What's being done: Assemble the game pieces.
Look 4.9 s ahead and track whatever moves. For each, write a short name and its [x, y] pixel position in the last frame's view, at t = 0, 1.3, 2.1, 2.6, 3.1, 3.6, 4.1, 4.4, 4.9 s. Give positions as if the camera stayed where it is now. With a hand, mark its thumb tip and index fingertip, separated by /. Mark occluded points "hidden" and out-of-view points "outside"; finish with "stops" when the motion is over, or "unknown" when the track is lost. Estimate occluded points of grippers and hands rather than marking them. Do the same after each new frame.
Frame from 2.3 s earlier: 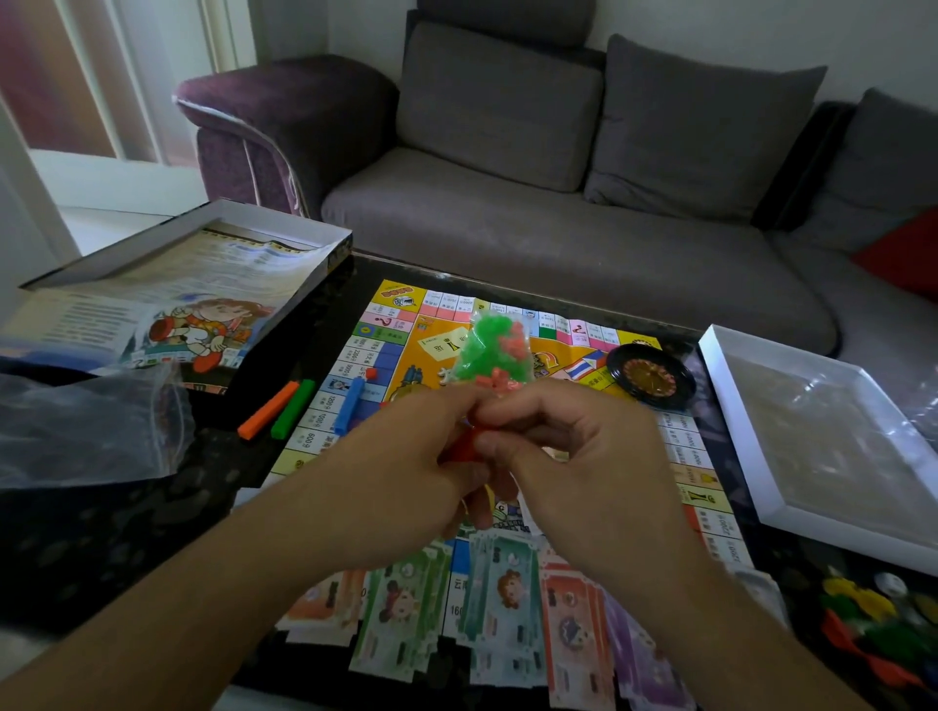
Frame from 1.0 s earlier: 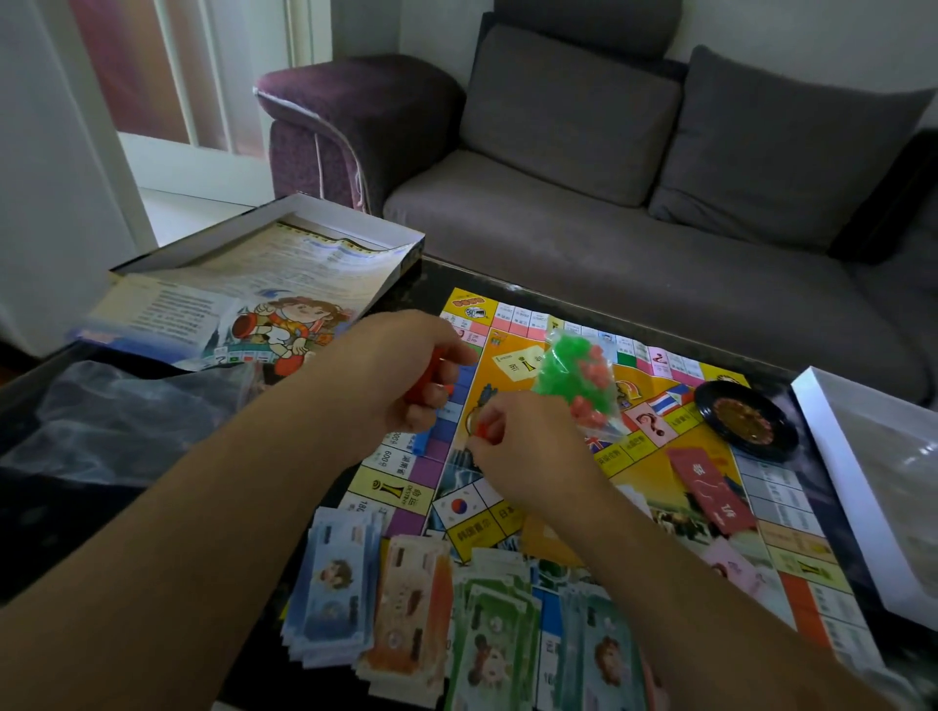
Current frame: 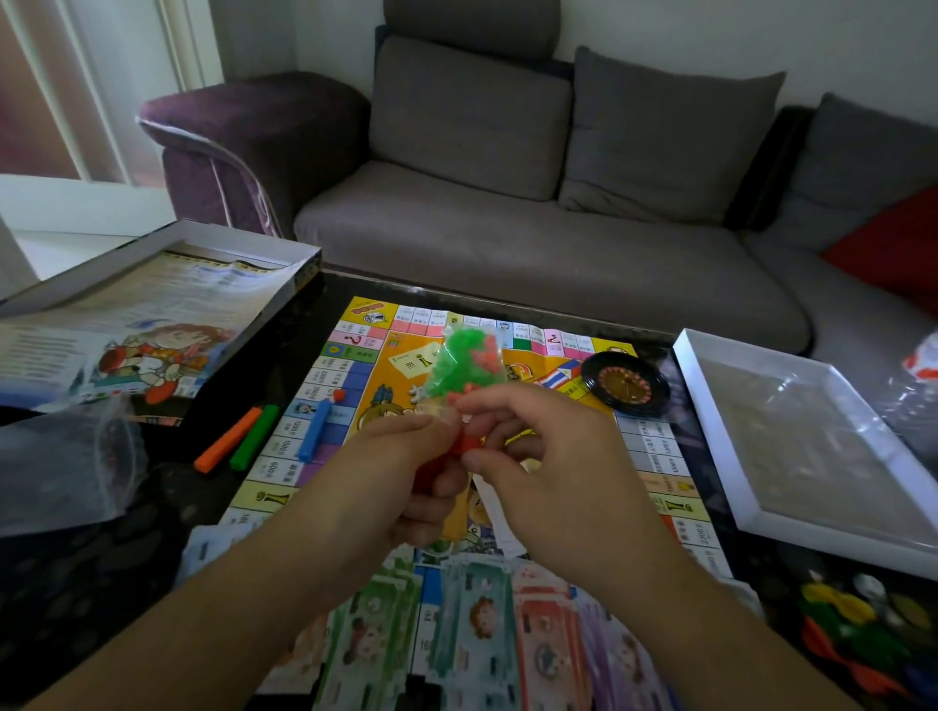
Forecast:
red stack of plastic pieces: [438, 463] [404, 487] [407, 480] [403, 438] [402, 436] [409, 449] [401, 433] [415, 440] [456, 447]
small red plastic piece: [469, 444] hidden [486, 438] [472, 429] [474, 433] [458, 442] [455, 434] [468, 429] [489, 421]
left hand: [462, 420]/[468, 457] [487, 452]/[441, 489] [483, 443]/[474, 476] [480, 440]/[477, 461] [489, 455]/[465, 452] [480, 462]/[450, 461] [475, 443]/[445, 459] [481, 455]/[461, 475] [473, 464]/[464, 491]
right hand: [470, 454]/[454, 410] [435, 487]/[452, 423] [464, 446]/[471, 447] [495, 429]/[489, 403] [487, 437]/[493, 416] [482, 441]/[470, 428] [451, 474]/[455, 439] [479, 458]/[472, 443] [481, 449]/[472, 408]

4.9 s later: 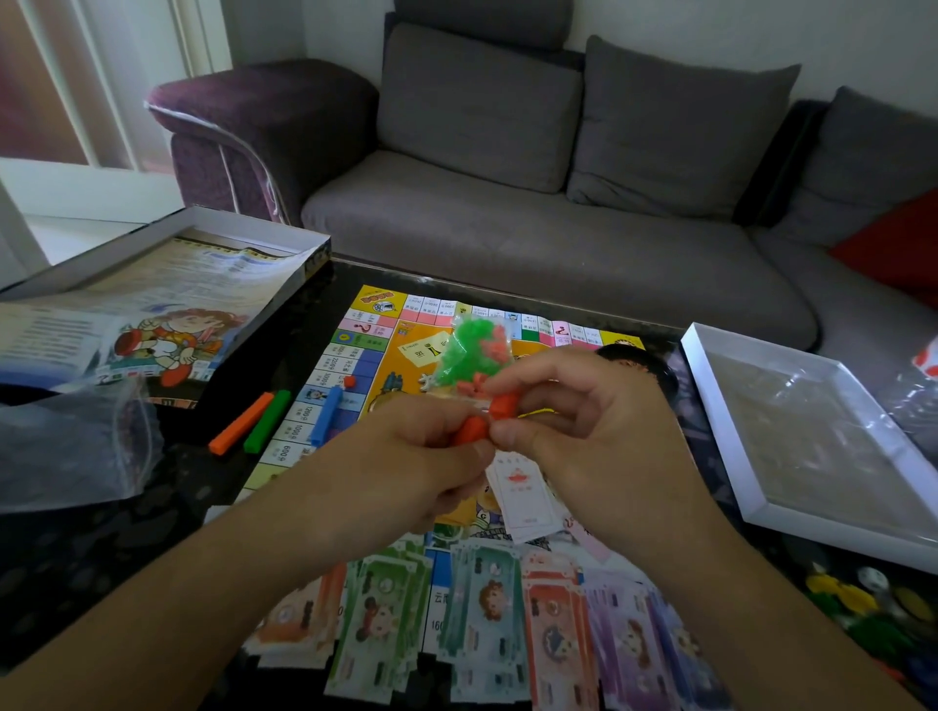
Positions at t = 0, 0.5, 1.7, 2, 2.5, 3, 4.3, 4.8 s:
red stack of plastic pieces: [471, 431] [468, 440] [302, 345] [268, 325] [333, 375] [477, 451] [463, 441] [451, 460]
small red plastic piece: [504, 406] [489, 424] hidden hidden hidden hidden hidden hidden
small red plastic piece: [349, 381] [349, 381] [349, 381] [349, 381] [406, 416] [533, 410] hidden hidden
left hand: [487, 448]/[477, 474] [493, 455]/[505, 485] [361, 343]/[391, 369] [275, 311]/[290, 321] [354, 337]/[373, 342] [499, 419]/[522, 453] [479, 419]/[502, 447] [466, 408]/[479, 451]
right hand: [495, 433]/[488, 393] [494, 437]/[477, 409] [434, 448]/[434, 406] [373, 396]/[343, 351] [416, 418]/[397, 412] [549, 413]/[542, 396] [475, 446]/[458, 400] [432, 510]/[452, 391]

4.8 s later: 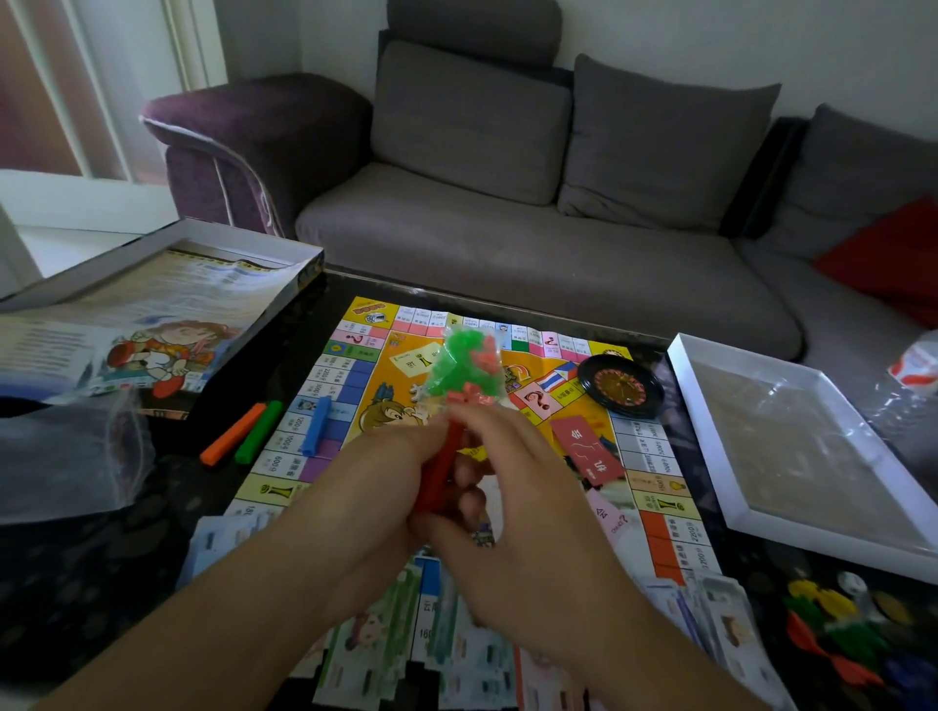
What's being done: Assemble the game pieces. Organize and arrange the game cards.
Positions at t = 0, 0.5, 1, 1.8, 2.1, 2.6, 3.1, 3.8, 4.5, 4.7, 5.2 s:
red stack of plastic pieces: [438, 469] [406, 440] [324, 422] hidden hidden hidden [296, 432] stops
clear bag of green and red houses: [466, 365] [466, 365] [466, 365] [452, 360] [460, 372] [422, 419] [477, 414] [278, 309] [278, 310] [278, 321] [279, 348]
left hand: [453, 418]/[467, 460] [361, 367]/[369, 404] [252, 413]/[237, 428] [291, 396]/[284, 390] [323, 377]/[333, 363] [416, 354]/[424, 379] [472, 389]/[462, 395] [206, 306]/[210, 283] [249, 310]/[266, 302] [306, 323]/[321, 323] [493, 478]/[482, 507]
right hand: [418, 518]/[438, 402] [365, 478]/[399, 399] [300, 459]/[318, 412] [453, 354]/[481, 347] [460, 371]/[476, 363] [408, 386]/[419, 379] [503, 401]/[497, 385] [269, 342]/[313, 316] [274, 359]/[275, 329] [371, 335]/[362, 330] [591, 582]/[573, 595]

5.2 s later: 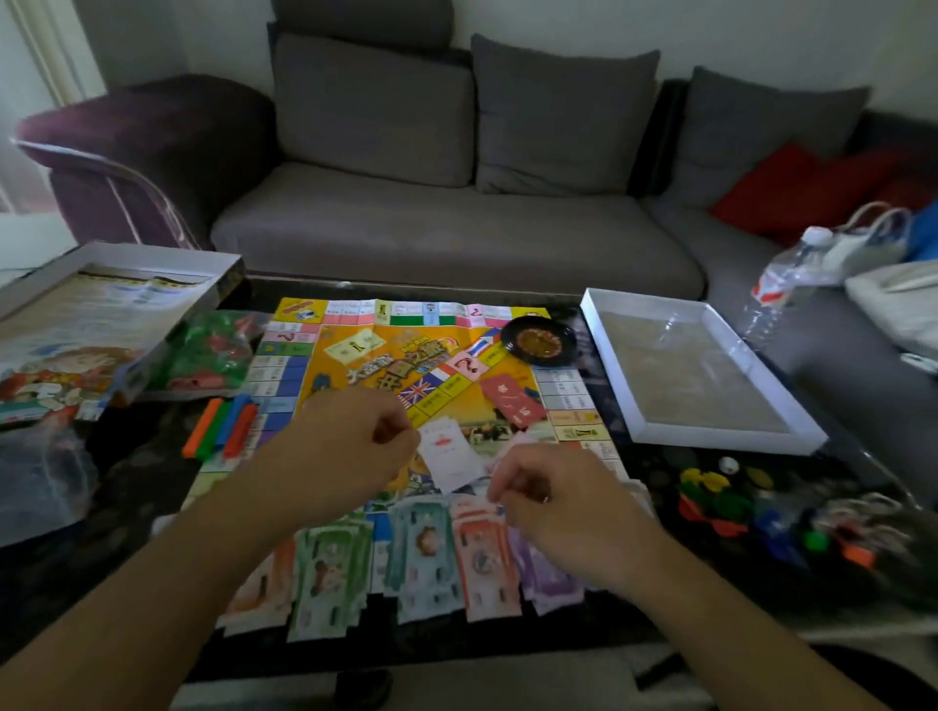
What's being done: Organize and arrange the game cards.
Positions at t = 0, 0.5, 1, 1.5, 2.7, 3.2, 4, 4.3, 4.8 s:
red card deck: [513, 400] [513, 400] [513, 400] [498, 390] [505, 379] [383, 394] [483, 391] [513, 443] [505, 454]
left hand: [419, 428]/[412, 453] [471, 559]/[460, 574] [389, 441]/[386, 464] [394, 432]/[396, 452] [411, 424]/[417, 445] [400, 387]/[427, 389] [429, 389]/[435, 412] [413, 393]/[418, 408] [337, 411]/[361, 404]
right hand: [512, 497]/[496, 508] [501, 574]/[490, 589] [523, 390]/[532, 412] [491, 405]/[519, 383] [504, 387]/[496, 383] [365, 450]/[393, 329] [467, 429]/[490, 411] [486, 470]/[519, 449] [499, 443]/[494, 427]

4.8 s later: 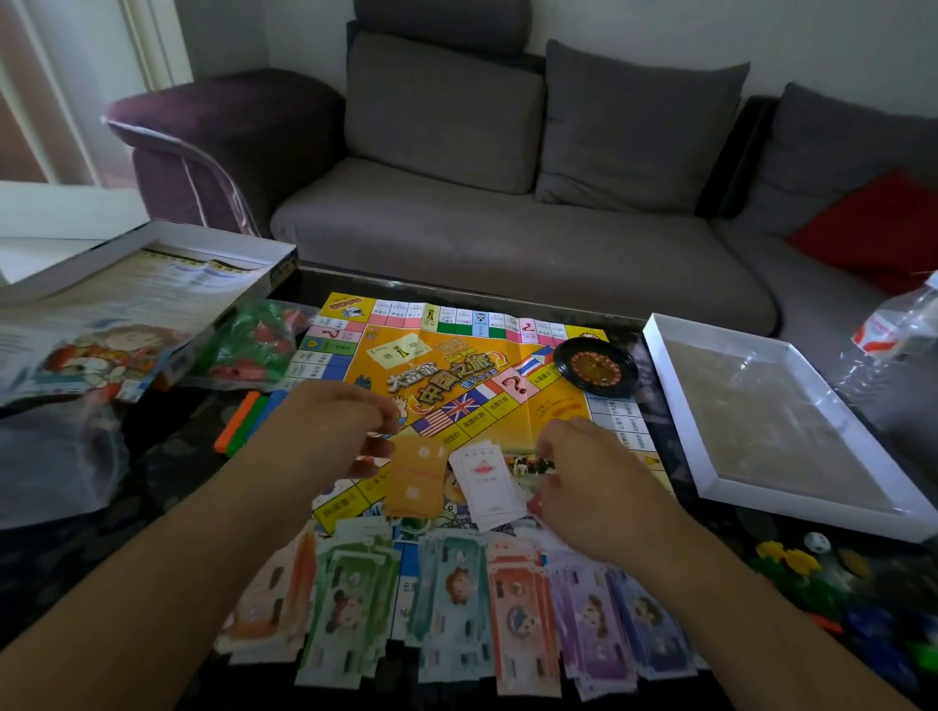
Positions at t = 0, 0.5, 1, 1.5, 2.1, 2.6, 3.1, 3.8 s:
orange card deck: [416, 476] [386, 470] [367, 452] [355, 408] [351, 418] [352, 401] [361, 335] [387, 344]
left hand: [373, 425]/[400, 421] [353, 396]/[370, 389] [354, 398]/[362, 396] [407, 397]/[424, 409] [406, 407]/[420, 414] [392, 393]/[417, 410] [313, 349]/[325, 356] [377, 384]/[384, 388]
right hand: [545, 481]/[541, 462] [408, 508]/[406, 436] [402, 468]/[387, 418] [373, 451]/[380, 337] [358, 493]/[356, 345] [360, 459]/[385, 385] [373, 338]/[413, 310] [485, 519]/[458, 429]

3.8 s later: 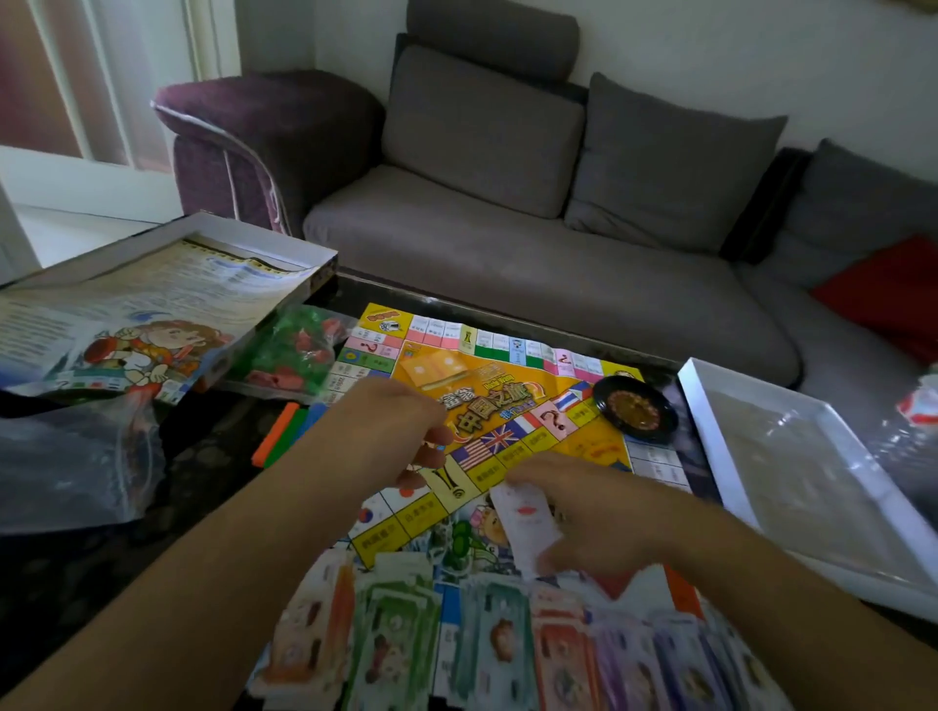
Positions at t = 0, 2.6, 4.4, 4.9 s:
white card deck: [528, 526] [523, 411] [515, 398] [515, 398]
left hand: [440, 416]/[446, 421] [514, 453]/[515, 448] [287, 399]/[299, 401] unknown
right hand: [533, 568]/[504, 466] [504, 436]/[520, 426] outside/[178, 522] unknown

